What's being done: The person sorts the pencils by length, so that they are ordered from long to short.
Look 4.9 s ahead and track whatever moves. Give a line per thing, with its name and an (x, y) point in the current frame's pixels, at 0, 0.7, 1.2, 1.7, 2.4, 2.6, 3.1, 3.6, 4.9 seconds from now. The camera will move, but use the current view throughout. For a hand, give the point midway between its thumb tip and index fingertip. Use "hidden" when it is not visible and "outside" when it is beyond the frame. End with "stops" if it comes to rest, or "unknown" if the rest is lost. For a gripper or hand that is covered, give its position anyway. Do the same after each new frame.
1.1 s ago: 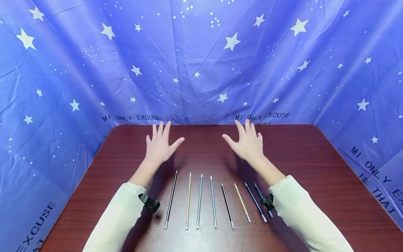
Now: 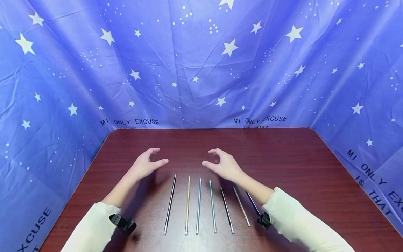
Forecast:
left hand: (165, 155) (174, 172) (176, 179) (177, 180) (177, 181) (177, 181) (178, 181) (178, 181) (174, 175)
right hand: (208, 158) (194, 180) (189, 185) stops

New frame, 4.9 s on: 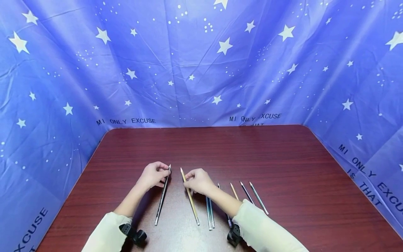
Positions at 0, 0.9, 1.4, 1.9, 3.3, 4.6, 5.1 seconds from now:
long black pencil: (163, 195) (169, 186) (180, 181) (187, 178) (185, 165) (179, 154) (180, 155)
long yellow pencil: (190, 196) (193, 186) (199, 180) (204, 175) (207, 175) (211, 174) (210, 173)
left hand: (171, 172) (173, 163) (183, 157) (189, 154) (187, 143) (180, 138) (181, 141)
right hand: (187, 184) (192, 170) (198, 164) (203, 159) (206, 160) (210, 159) (210, 159)

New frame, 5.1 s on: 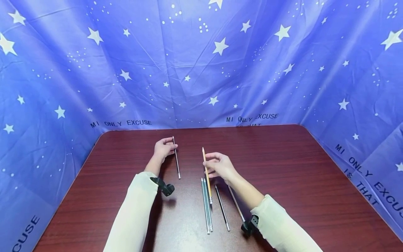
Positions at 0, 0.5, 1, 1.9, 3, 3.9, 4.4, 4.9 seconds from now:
long yellow pencil: (207, 176) (207, 175) (209, 173) (201, 160) (193, 157) (188, 155) stops
right hand: (206, 161) (207, 160) (208, 159) (202, 149) (193, 144) (188, 143) (187, 145) (186, 145)

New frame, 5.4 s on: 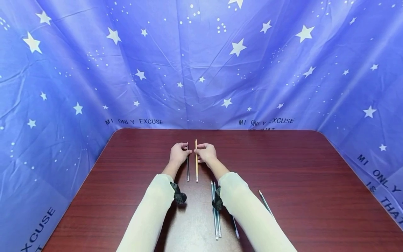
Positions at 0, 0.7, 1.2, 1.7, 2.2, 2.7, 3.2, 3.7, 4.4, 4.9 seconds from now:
left hand: (192, 147) (192, 148) (192, 147) (192, 147) (192, 148) (193, 147) (194, 148) (200, 156) (210, 177) (215, 191)
right hand: (198, 149) (196, 150) (196, 150) (195, 151) (198, 150) (204, 150) (209, 152) (214, 159) (219, 181) (219, 192)

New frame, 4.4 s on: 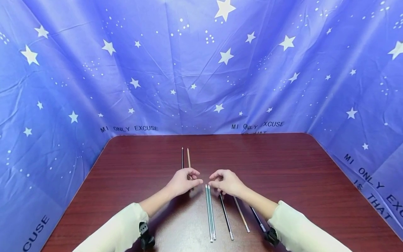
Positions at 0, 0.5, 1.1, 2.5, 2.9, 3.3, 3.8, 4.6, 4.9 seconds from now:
teal pencil: (208, 213) (208, 213) (208, 213) (201, 208) (199, 208) (197, 209) (195, 207) stops
left hand: (203, 179) (208, 193) (209, 192) (207, 190) (207, 190) (206, 192) (203, 190) stops
right hand: (212, 183) (212, 194) stops

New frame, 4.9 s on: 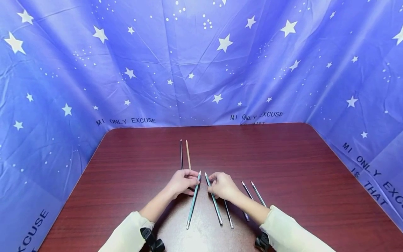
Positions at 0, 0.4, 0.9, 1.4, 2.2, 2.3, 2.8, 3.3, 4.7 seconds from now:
teal pencil: (194, 200) (194, 199) (197, 192) (198, 188) (200, 186) (200, 186) (201, 184) (201, 179) (198, 160)
teal pencil with dark stripes: (213, 199) (212, 196) (212, 189) (211, 187) (211, 185) (211, 185) (212, 183) (213, 183) (214, 180)
left hand: (202, 180) (200, 179) (200, 172) (200, 168) (201, 167) (202, 166) (203, 164) (203, 160) (199, 144)
right hand: (212, 185) (211, 184) (213, 177) (211, 174) (211, 173) (211, 172) (212, 171) (213, 170) (214, 168)

